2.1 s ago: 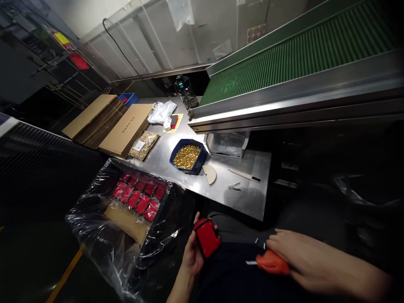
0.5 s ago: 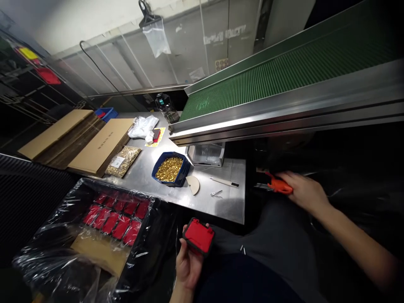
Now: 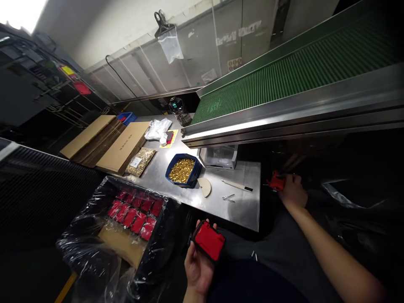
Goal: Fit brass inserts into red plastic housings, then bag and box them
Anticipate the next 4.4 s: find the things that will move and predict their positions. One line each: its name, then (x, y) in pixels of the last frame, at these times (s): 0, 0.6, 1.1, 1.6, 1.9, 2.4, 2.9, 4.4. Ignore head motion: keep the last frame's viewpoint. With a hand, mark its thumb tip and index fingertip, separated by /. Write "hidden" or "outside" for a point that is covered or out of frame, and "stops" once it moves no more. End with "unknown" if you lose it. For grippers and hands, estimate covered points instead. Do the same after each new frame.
red and black plastic housing: (209, 242) (205, 242) (222, 246) (252, 224) (241, 206) (236, 201) stops
left hand: (192, 240)/(198, 223) (190, 237)/(202, 222) (206, 229)/(218, 219) (225, 208)/(226, 200) (222, 190)/(222, 184) (227, 236)/(229, 240) (206, 231)/(209, 236) (247, 225)/(245, 211)
right hand: (281, 184)/(285, 176) (278, 179)/(291, 175) (269, 232)/(264, 227) (255, 223)/(259, 231) (240, 211)/(251, 222) (206, 161)/(210, 158) (210, 157)/(214, 155) (275, 234)/(285, 242)

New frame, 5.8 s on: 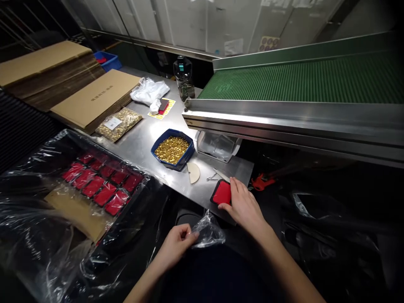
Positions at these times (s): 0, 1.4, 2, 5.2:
red and black plastic housing: (222, 194) (232, 235) (239, 223) (94, 232)
small clear plastic bag: (208, 231) (224, 223) (238, 219) (93, 232)
left hand: (199, 232)/(186, 241) (220, 236)/(220, 240) (231, 232)/(232, 236) (99, 227)/(100, 220)
right hand: (222, 203)/(230, 180) (234, 247)/(237, 228) (239, 237)/(241, 224) unknown

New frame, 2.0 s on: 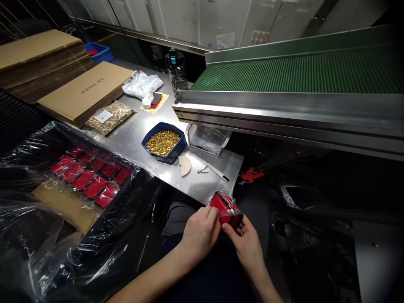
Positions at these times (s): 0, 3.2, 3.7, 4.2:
red and black plastic housing: (226, 211) (83, 223) (60, 229) (60, 229)
small clear plastic bag: (225, 207) (84, 223) (60, 229) (60, 229)
left hand: (217, 219)/(219, 222) (89, 218)/(90, 212) (130, 224)/(138, 216) (162, 214)/(164, 211)

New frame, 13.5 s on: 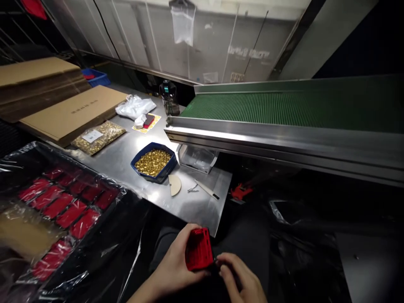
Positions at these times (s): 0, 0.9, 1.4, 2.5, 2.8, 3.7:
red and black plastic housing: (199, 249) (204, 256) (208, 256) (208, 257) (209, 258) (212, 269)
left hand: (209, 273)/(203, 232) (210, 265)/(205, 234) (215, 267)/(208, 235) (216, 268)/(208, 238) (216, 268)/(209, 238) (226, 302)/(216, 249)

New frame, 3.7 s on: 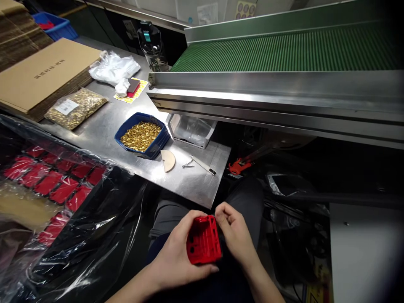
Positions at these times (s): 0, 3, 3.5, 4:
red and black plastic housing: (204, 240) hidden outside outside
metal nail clipper: (187, 164) (204, 286) (214, 285) (225, 283)
right hand: (216, 209)/(218, 221) (212, 297)/(194, 294) unknown

